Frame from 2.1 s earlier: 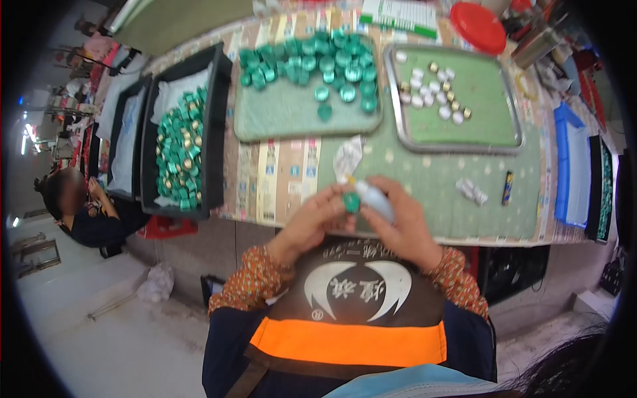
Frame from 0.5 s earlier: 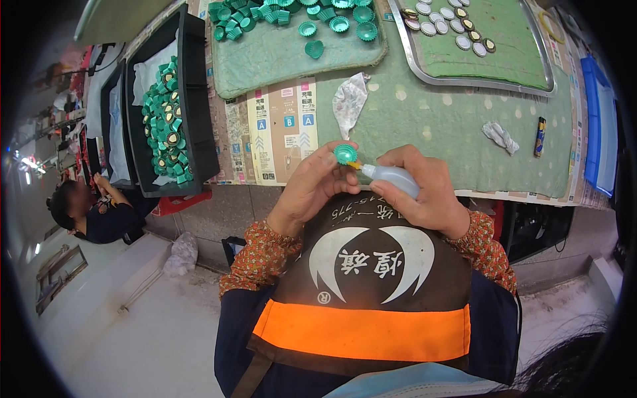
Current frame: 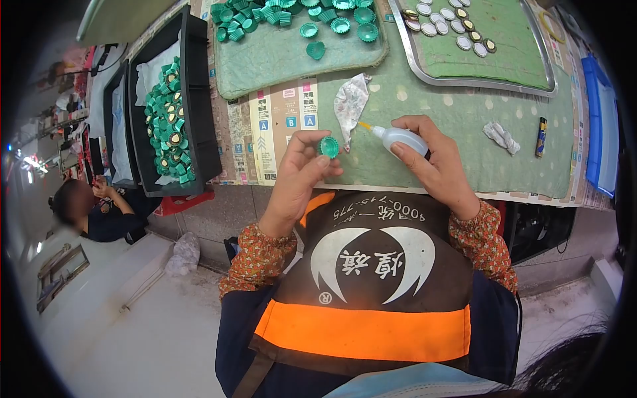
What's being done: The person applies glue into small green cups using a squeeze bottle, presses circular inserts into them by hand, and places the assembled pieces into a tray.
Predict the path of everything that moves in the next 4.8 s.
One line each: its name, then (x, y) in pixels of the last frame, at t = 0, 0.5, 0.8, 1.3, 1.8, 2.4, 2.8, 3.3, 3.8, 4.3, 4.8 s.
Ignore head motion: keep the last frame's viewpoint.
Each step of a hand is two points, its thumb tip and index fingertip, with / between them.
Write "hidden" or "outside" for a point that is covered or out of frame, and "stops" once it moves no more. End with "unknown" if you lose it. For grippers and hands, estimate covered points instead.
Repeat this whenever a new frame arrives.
glue squeeze bottle: (403, 140) (387, 125) (393, 122) stops
small green fluted cup: (329, 147) (331, 149) (331, 146) (337, 145) (337, 146) (346, 147) (347, 148) (352, 150) (356, 158) (358, 161) (361, 167)
round gold and white insert: (464, 42) (464, 42) (464, 42) (463, 44) (456, 78) (443, 125) (443, 126) (400, 149) (365, 162) (365, 164) (365, 170)
left hand: (325, 156)/(327, 135) (334, 162)/(329, 137) (331, 160)/(329, 134) (333, 156)/(337, 131) (330, 152)/(339, 134) (334, 150)/(350, 134) (339, 154)/(348, 132) (341, 154)/(355, 136) (350, 164)/(362, 144) (353, 170)/(364, 148) (359, 174)/(367, 155)
right hand: (398, 148)/(400, 128) (391, 130)/(392, 111) (447, 72)/(450, 59) (463, 50)/(466, 42) (476, 77)/(470, 71) (453, 137)/(453, 118) (445, 137)/(452, 118) (406, 165)/(409, 139) (374, 177)/(372, 151) (373, 180)/(372, 153) (373, 183)/(376, 165)

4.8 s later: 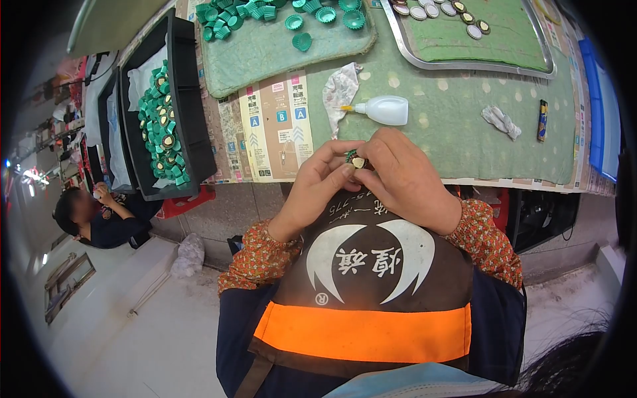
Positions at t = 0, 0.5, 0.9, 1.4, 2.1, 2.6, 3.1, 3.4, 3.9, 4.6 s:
small green fluted cup: (294, 21) (294, 21) (294, 21) (294, 21) (294, 21) (294, 21) (294, 21) (294, 21) (289, 23) (322, 131)
left hand: (351, 166)/(360, 146) (353, 166)/(353, 151) (353, 167)/(350, 154) (352, 167)/(348, 154) (167, 145)/(148, 137) (166, 98)/(156, 86) (162, 67)/(157, 52) (264, 40)/(264, 32) (283, 21)/(272, 21) (320, 129)/(326, 122)
right hand: (367, 175)/(368, 155) (363, 175)/(372, 162) (359, 169)/(367, 163) (358, 163)/(363, 161) (529, 345)/(547, 332) (522, 353)/(543, 347) (514, 367)/(541, 365) (516, 357)/(545, 358) (531, 323)/(571, 317) (393, 121)/(384, 97)

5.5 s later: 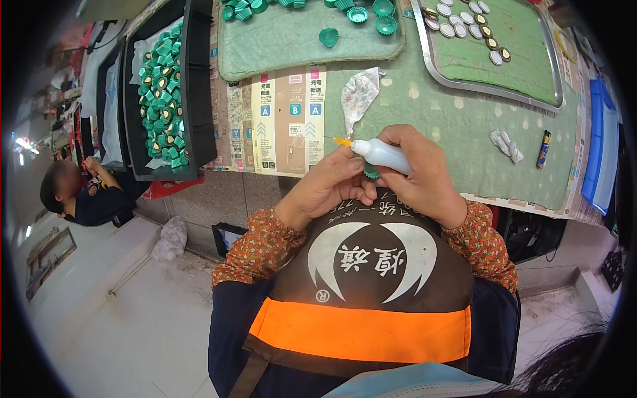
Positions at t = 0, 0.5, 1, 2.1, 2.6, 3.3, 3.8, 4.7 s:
glue squeeze bottle: (383, 155) (407, 173) (400, 187) (412, 136) (396, 116) stops
small green fluted cup: (371, 171) (357, 149) (357, 153) (338, 149) (333, 147) (333, 133) (341, 139) (347, 142)
round gold and white insert: (496, 58) (496, 58) (496, 58) (496, 58) (496, 58) (498, 57) (472, 91) (446, 130)
left hand: (359, 159)/(375, 152) (347, 154)/(364, 133) (349, 161)/(362, 136) (338, 160)/(336, 137) (339, 163)/(331, 135) (330, 145)/(332, 121) (334, 146)/(343, 124) (338, 144)/(351, 129)
right hand: (382, 166)/(385, 139) (395, 185)/(402, 149) (386, 193)/(395, 172) (413, 135)/(411, 123) (401, 120)/(404, 100) (500, 64)/(503, 57) (483, 91)/(480, 90) (450, 141)/(454, 124)

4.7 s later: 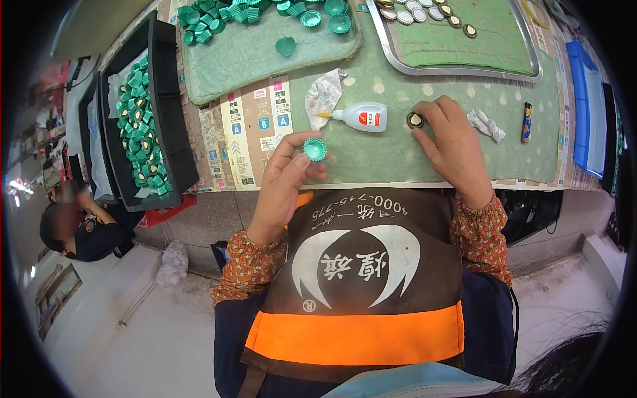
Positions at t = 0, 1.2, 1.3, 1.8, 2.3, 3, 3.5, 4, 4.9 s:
small green fluted cup: (315, 149) (329, 158) (329, 159) (334, 162) (336, 166) (333, 169) (338, 172) (315, 163) hidden
round gold and white insert: (415, 120) (342, 163) (338, 165) (339, 165) (341, 169) (333, 174) (337, 178) (313, 167) hidden
left hand: (304, 153)/(317, 135) (321, 168)/(330, 140) (324, 170)/(332, 141) (330, 172)/(337, 147) (332, 175)/(340, 150) (333, 173)/(330, 158) (338, 179)/(336, 163) (316, 161)/(315, 152) (251, 62)/(247, 48)
right hand: (422, 131)/(422, 113) (354, 178)/(350, 154) (350, 179)/(348, 157) (351, 179)/(348, 156) (353, 183)/(352, 163) (349, 184)/(352, 164) (344, 181)/(353, 170) (344, 172)/(347, 164) (369, 136)/(356, 105)

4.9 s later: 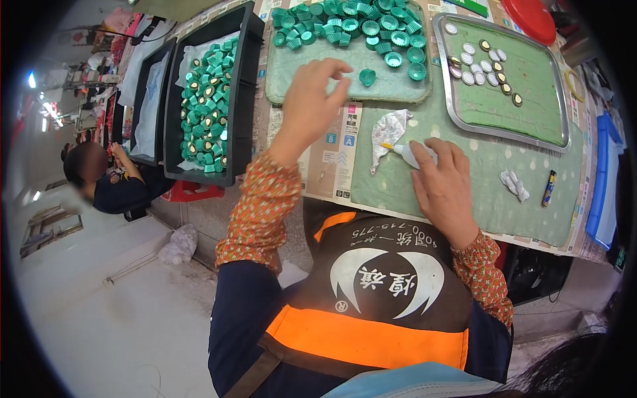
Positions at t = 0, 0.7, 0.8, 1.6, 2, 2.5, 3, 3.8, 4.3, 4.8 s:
glue squeeze bottle: (416, 154) (423, 160) (425, 161) (418, 173) (429, 201) (422, 207) (421, 207) (428, 166) (422, 153) (427, 154)
small green fluted cup: (367, 77) (395, 160) (398, 172) (394, 180) (380, 172) (384, 179) (385, 181) (359, 169) stops
left hand: (343, 82)/(342, 69) (397, 165)/(400, 151) (400, 174)/(403, 158) (386, 176)/(398, 167) (369, 164)/(391, 161) (375, 170)/(395, 166) (375, 172)/(396, 170) (360, 177)/(360, 158) (362, 180)/(357, 158) (357, 172)/(361, 153)
right hand: (422, 172)/(420, 144) (409, 167)/(420, 152) (410, 168)/(421, 155) (408, 180)/(416, 161) (417, 208)/(426, 180) (409, 210)/(419, 190) (409, 211)/(418, 190) (428, 166)/(430, 154) (422, 157)/(429, 138) (485, 104)/(488, 90)

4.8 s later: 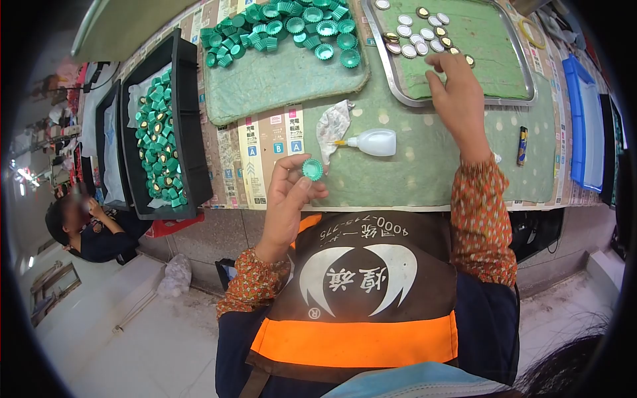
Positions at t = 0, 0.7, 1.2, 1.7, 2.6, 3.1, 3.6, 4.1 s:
small green fluted cup: (313, 169) (322, 170) (328, 174) (334, 177) (337, 189) (339, 192) (340, 192) (343, 185)
round gold and white insert: (415, 39) (419, 118) (417, 139) (396, 153) (344, 189) (343, 192) (341, 194) (343, 187)
left hand: (305, 178)/(306, 158) (313, 175)/(320, 153) (318, 177)/(330, 160) (319, 177)/(339, 163) (326, 182)/(347, 175) (330, 184)/(350, 177) (339, 193)/(340, 181) (342, 192)/(342, 178)
right hand: (430, 74)/(431, 59) (430, 116)/(424, 110) (424, 148)/(425, 131) (401, 168)/(402, 147) (358, 204)/(341, 177) (357, 207)/(347, 183) (351, 206)/(352, 186) (349, 192)/(355, 187)

